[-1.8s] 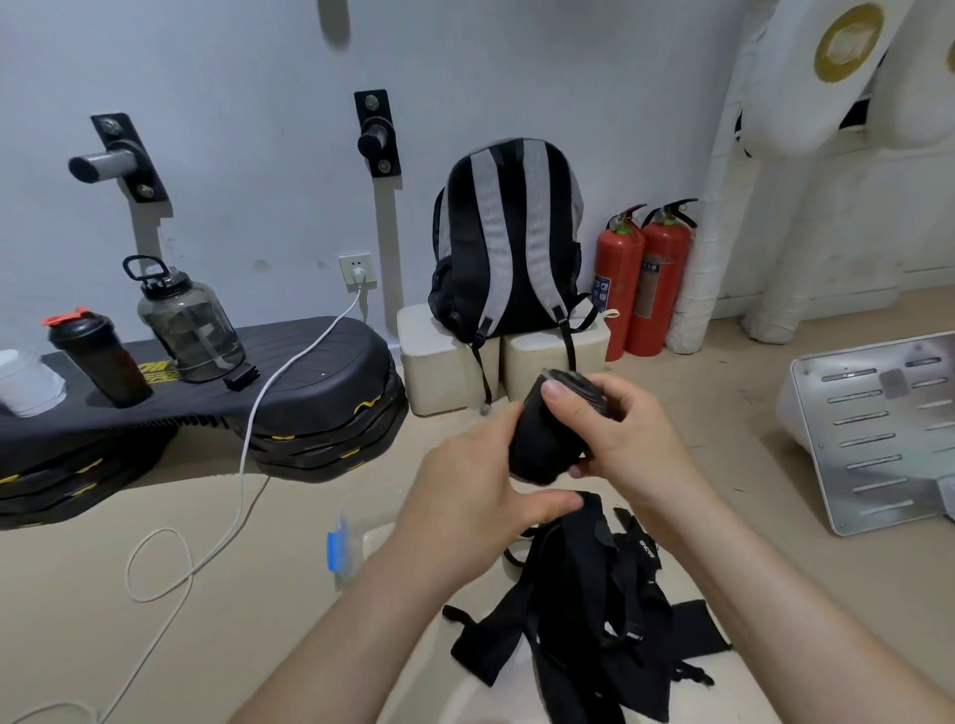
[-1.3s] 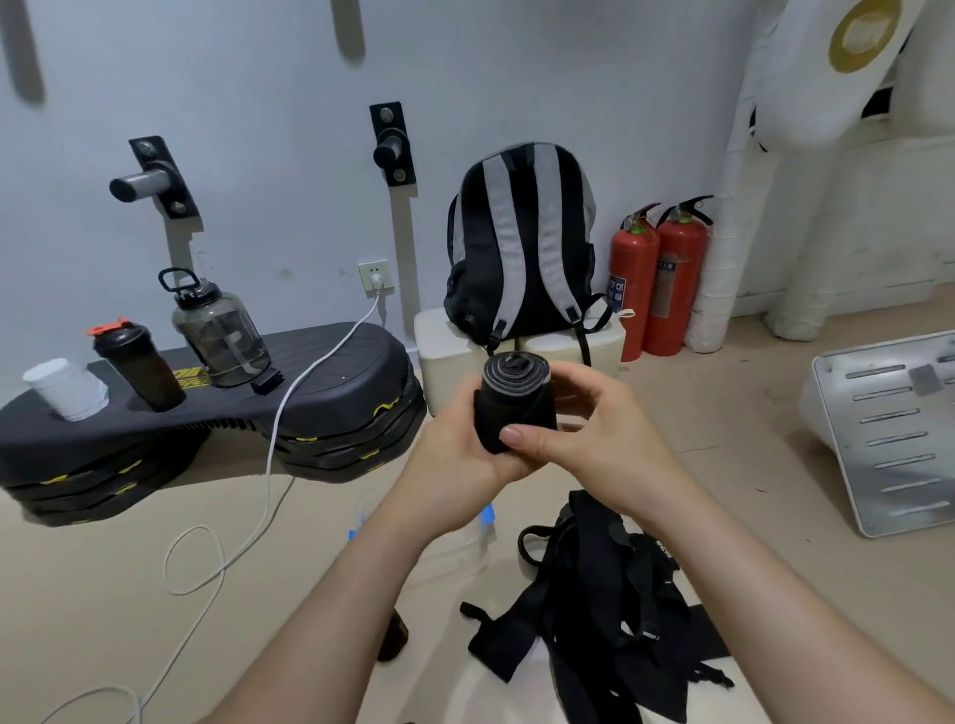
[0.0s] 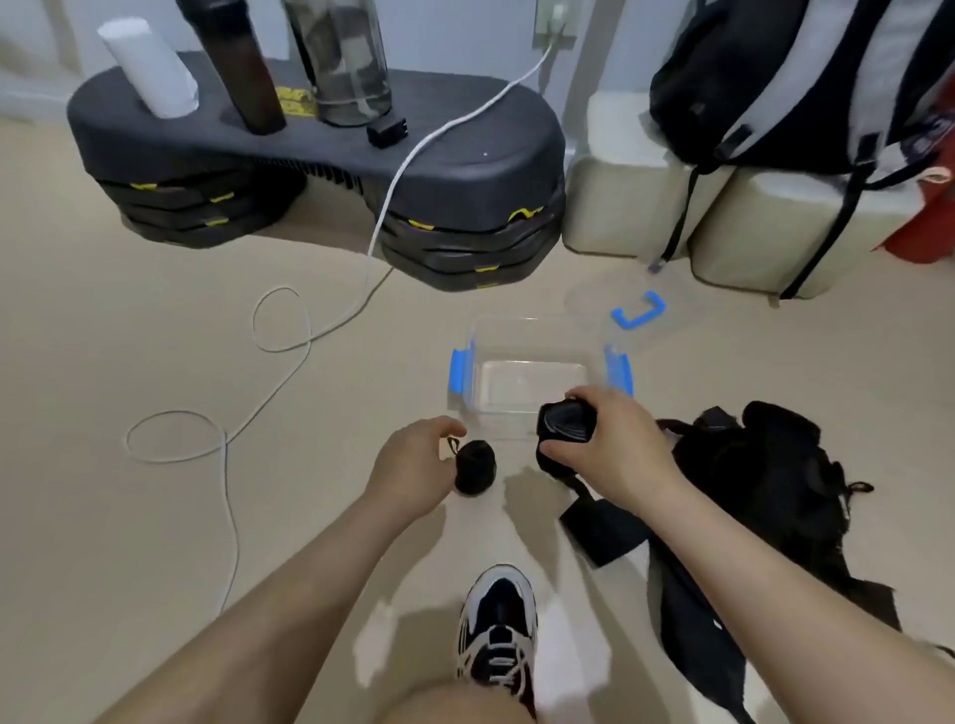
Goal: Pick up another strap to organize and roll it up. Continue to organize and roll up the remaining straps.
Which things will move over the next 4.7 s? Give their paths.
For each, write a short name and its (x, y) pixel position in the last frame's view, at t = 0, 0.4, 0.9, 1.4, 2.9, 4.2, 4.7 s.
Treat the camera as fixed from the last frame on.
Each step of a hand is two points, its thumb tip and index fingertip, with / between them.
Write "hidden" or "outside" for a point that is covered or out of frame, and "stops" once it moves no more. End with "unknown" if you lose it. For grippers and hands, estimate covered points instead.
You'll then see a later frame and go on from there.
rolled black wrap with grey edge: (564, 436) (527, 460) (515, 469) stops
rolled black wrap with thumb loop: (475, 467) (480, 459) (466, 440) (505, 472) stops
curved black support strap: hidden hidden hidden hidden hidden outside (918, 653)
left hand: (445, 461)/(464, 431) (488, 483)/(482, 432) (471, 460)/(461, 408) (563, 535)/(596, 517) unknown
right hand: (540, 445)/(562, 398) (516, 468)/(532, 442) (516, 484)/(537, 437) (640, 551)/(661, 471) outside outside (939, 647)/(918, 609)

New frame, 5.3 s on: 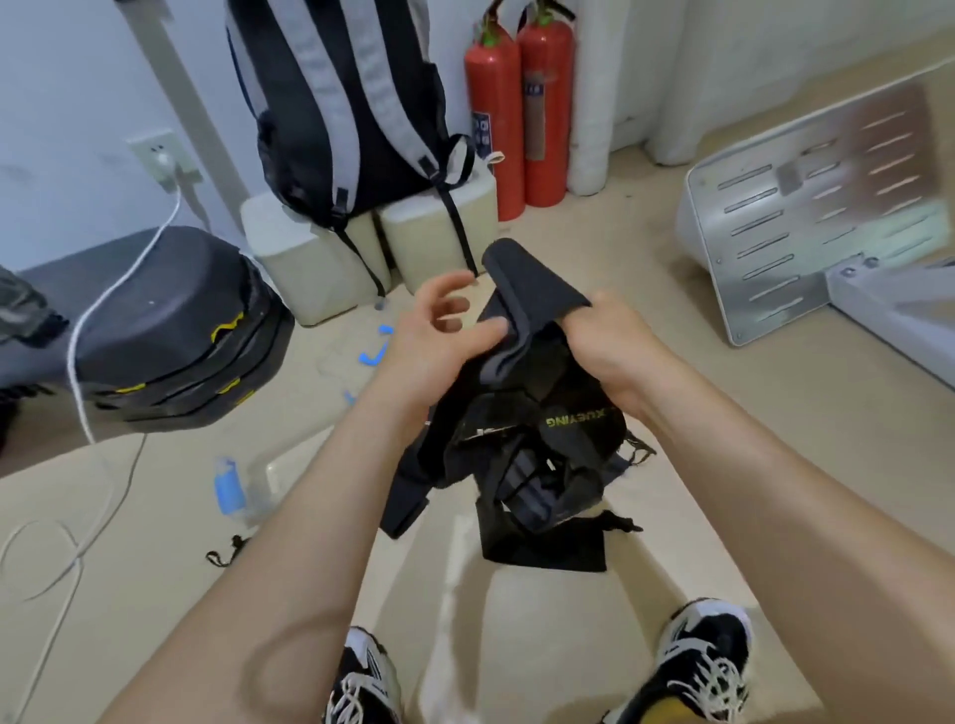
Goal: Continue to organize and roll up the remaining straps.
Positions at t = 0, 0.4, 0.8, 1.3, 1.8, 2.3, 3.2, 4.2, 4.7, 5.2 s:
black BOKEERSI wrist wrap: hidden hidden (527, 540) (513, 495) (501, 493) (608, 451) (700, 482) (621, 529) (638, 491) (754, 483)
grey-striped MANUEKLEAR wrist wrap: hidden hidden hidden hidden hidden hidden (425, 430) (421, 449) (456, 394) (641, 489)
curved black support strap: (555, 351) (608, 362) (600, 477) (650, 436) (757, 574) stops
black XUEYING support strap: hidden hidden hidden hidden hidden (468, 533) outside outside outside outside
black XTEP wrist wrap: (448, 433) (503, 439) (473, 409) (411, 343) (418, 336) (415, 398) (403, 473) stops
left hand: (504, 311)/(487, 284) (499, 390)/(509, 411) (486, 348)/(496, 350) (403, 287)/(414, 284) (397, 267)/(416, 260) (400, 332)/(399, 342) (400, 368)/(423, 356) (367, 356)/(332, 335) (399, 320)/(420, 334) (320, 383)/(332, 378)
right hand: (551, 312)/(533, 326) (600, 237)/(580, 259) (555, 413)/(537, 396) (641, 401)/(627, 349) (482, 412)/(491, 418) (603, 379)/(600, 384) (700, 307)/(717, 316) (537, 345)/(512, 434) (562, 278)/(542, 396) (642, 399)/(605, 380)

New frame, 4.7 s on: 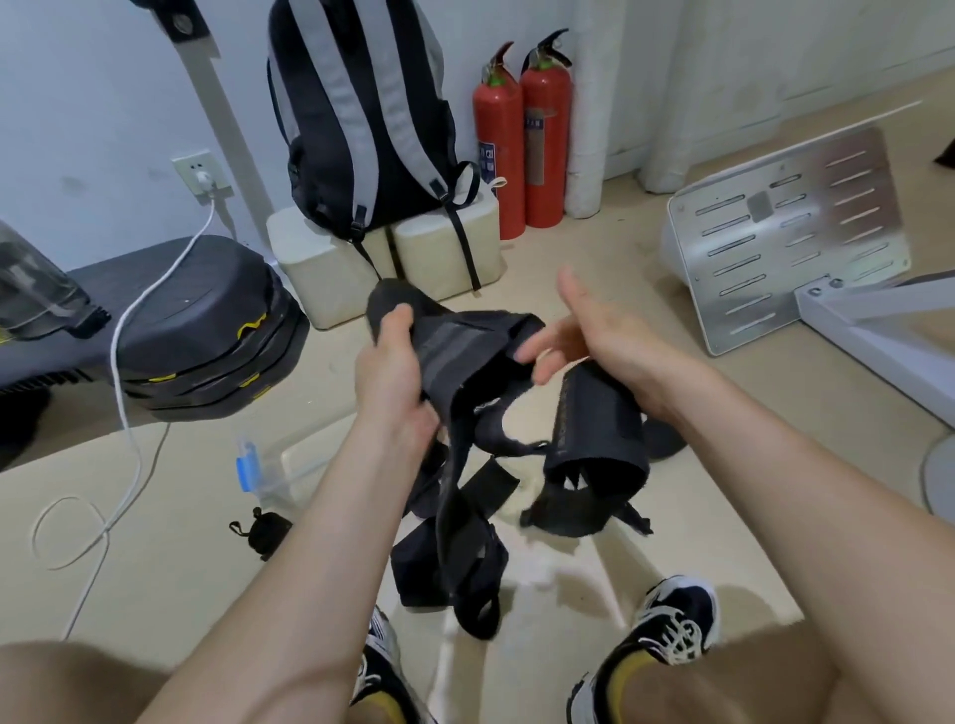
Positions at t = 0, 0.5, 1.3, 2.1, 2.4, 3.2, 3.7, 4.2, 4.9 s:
black BOKEERSI wrist wrap: (597, 433) (684, 427) (681, 404) (709, 404) (664, 421) (483, 485) (435, 457) (481, 389) (460, 417)
grey-striped MANUEKLEAR wrist wrap: (460, 366) (601, 435) (592, 397) (628, 415) (607, 401) (611, 339) (541, 423) (624, 432) (544, 323)
left hand: (417, 305)/(433, 318) (346, 362)/(356, 359) (564, 433)/(594, 394) (603, 451)/(595, 395) (447, 361)/(456, 351) (411, 369)/(424, 377) (393, 310)/(417, 292) (435, 328)/(450, 306) (428, 323)/(449, 304)
right hand: (541, 271)/(527, 364) (602, 365)/(576, 353) (600, 284)/(585, 292) (622, 279)/(600, 298) (642, 273)/(628, 302) (654, 214)/(634, 248) (525, 299)/(514, 313) (589, 314)/(566, 296) (552, 319)/(538, 225)

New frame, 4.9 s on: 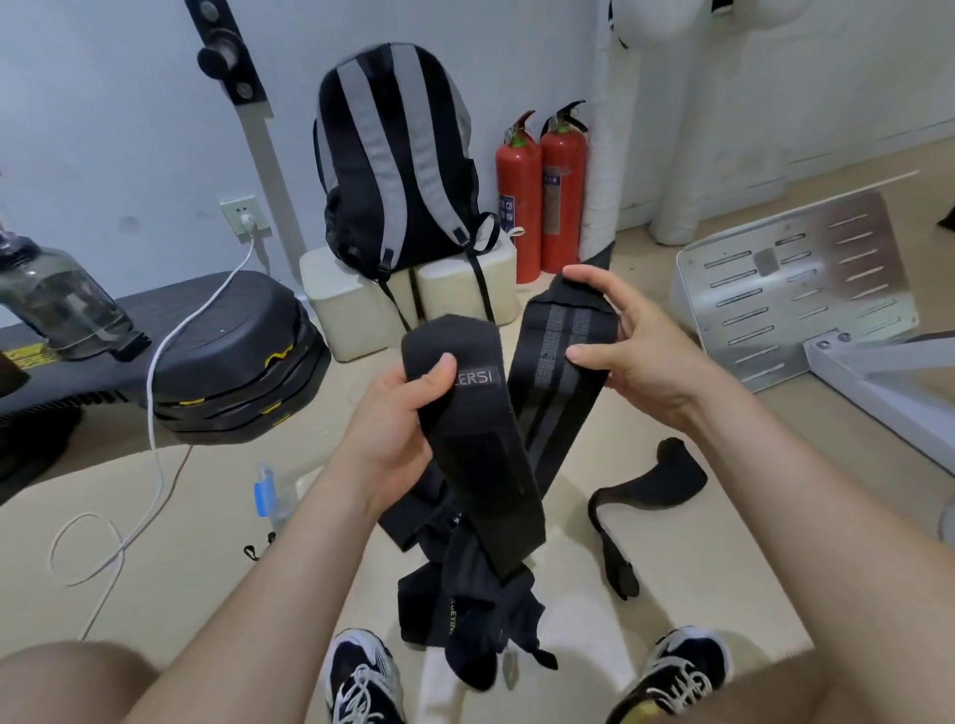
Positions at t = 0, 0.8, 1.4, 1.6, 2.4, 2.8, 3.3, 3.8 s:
black BOKEERSI wrist wrap: (480, 448) (507, 444) (440, 436) (450, 424) (449, 321) (491, 214) (503, 484) (491, 494)
grey-striped MANUEKLEAR wrist wrap: (560, 366) (545, 308) (560, 337) (564, 330) (609, 400) (598, 397) (571, 456) (532, 498)
left hand: (456, 362)/(475, 346) (475, 346)/(497, 333) (407, 333)/(433, 325) (417, 307)/(453, 309) (385, 205)/(387, 182) (468, 208)/(463, 198) (477, 531)/(487, 550) (475, 552)/(472, 518)
right hand: (567, 362)/(556, 279) (556, 284)/(497, 300) (572, 295)/(572, 316) (578, 253)/(563, 300) (621, 373)/(618, 376) (588, 368)/(606, 377) (569, 423)/(575, 426) (541, 461)/(542, 460)

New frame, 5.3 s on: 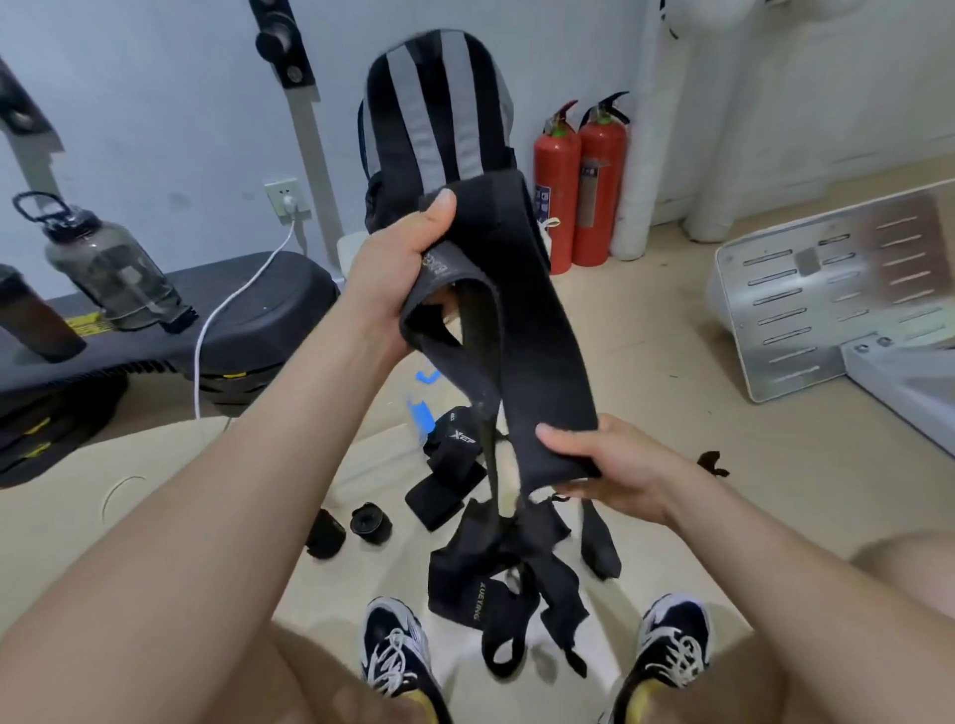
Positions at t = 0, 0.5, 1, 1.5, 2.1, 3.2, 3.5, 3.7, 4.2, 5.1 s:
black BOKEERSI wrist wrap: (515, 313) (494, 337) (475, 359) (558, 452) (471, 387) (492, 326) (484, 335) (465, 340) (474, 489) (455, 436)
grey-striped MANUEKLEAR wrist wrap: hidden (565, 419) (616, 410) (669, 400) (596, 402) (469, 453) (473, 454) (471, 466) hidden hidden
right hand: (530, 436)/(521, 435) (553, 318)/(542, 317) (469, 479)/(452, 501) (628, 333)/(604, 360) (590, 321)/(585, 326) (549, 354)/(515, 379) (537, 450)/(520, 500) (523, 423)/(468, 493) (520, 375)/(521, 365) (513, 309)/(470, 327)

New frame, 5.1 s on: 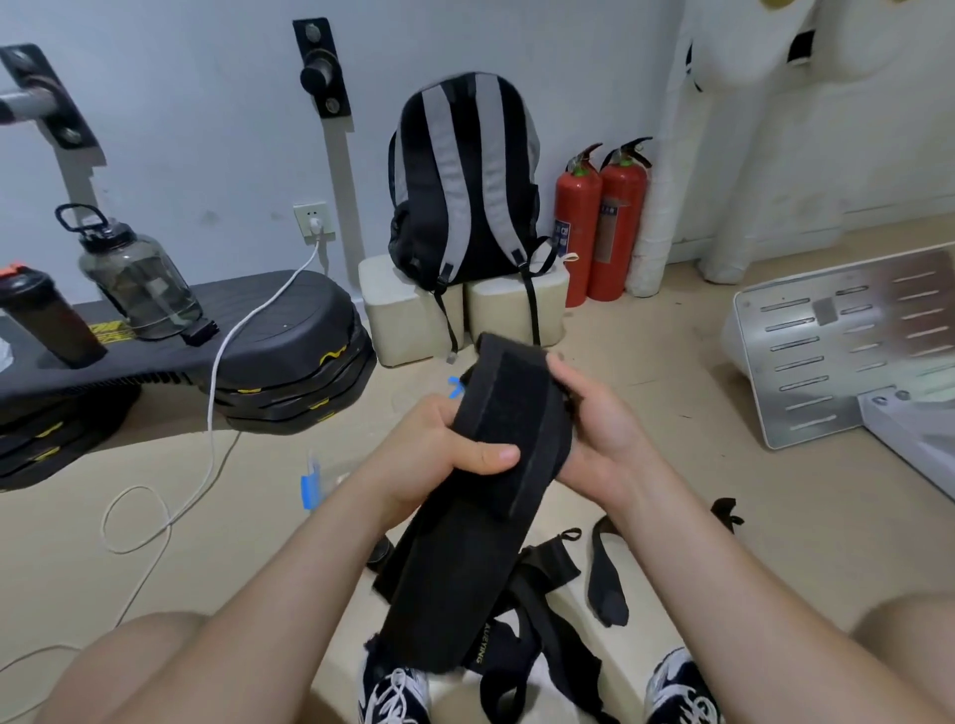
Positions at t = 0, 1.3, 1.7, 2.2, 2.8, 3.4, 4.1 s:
black BOKEERSI wrist wrap: (485, 478) (464, 393) (459, 356) (464, 364) (448, 316) (460, 308) (465, 318)
grey-striped MANUEKLEAR wrist wrap: hidden (550, 472) (567, 478) (569, 494) (511, 452) (507, 463) (503, 461)
left hand: (510, 460)/(525, 443) (473, 328)/(472, 289) (445, 305)/(447, 267) (408, 274)/(418, 257) (431, 310)/(457, 282) (444, 308)/(469, 279) (480, 348)/(480, 310)
right hand: (548, 353)/(502, 366) (522, 352)/(503, 357) (493, 417)/(484, 431) (499, 407)/(484, 414) (485, 350)/(474, 372) (480, 328)/(481, 371) (476, 330)/(488, 388)

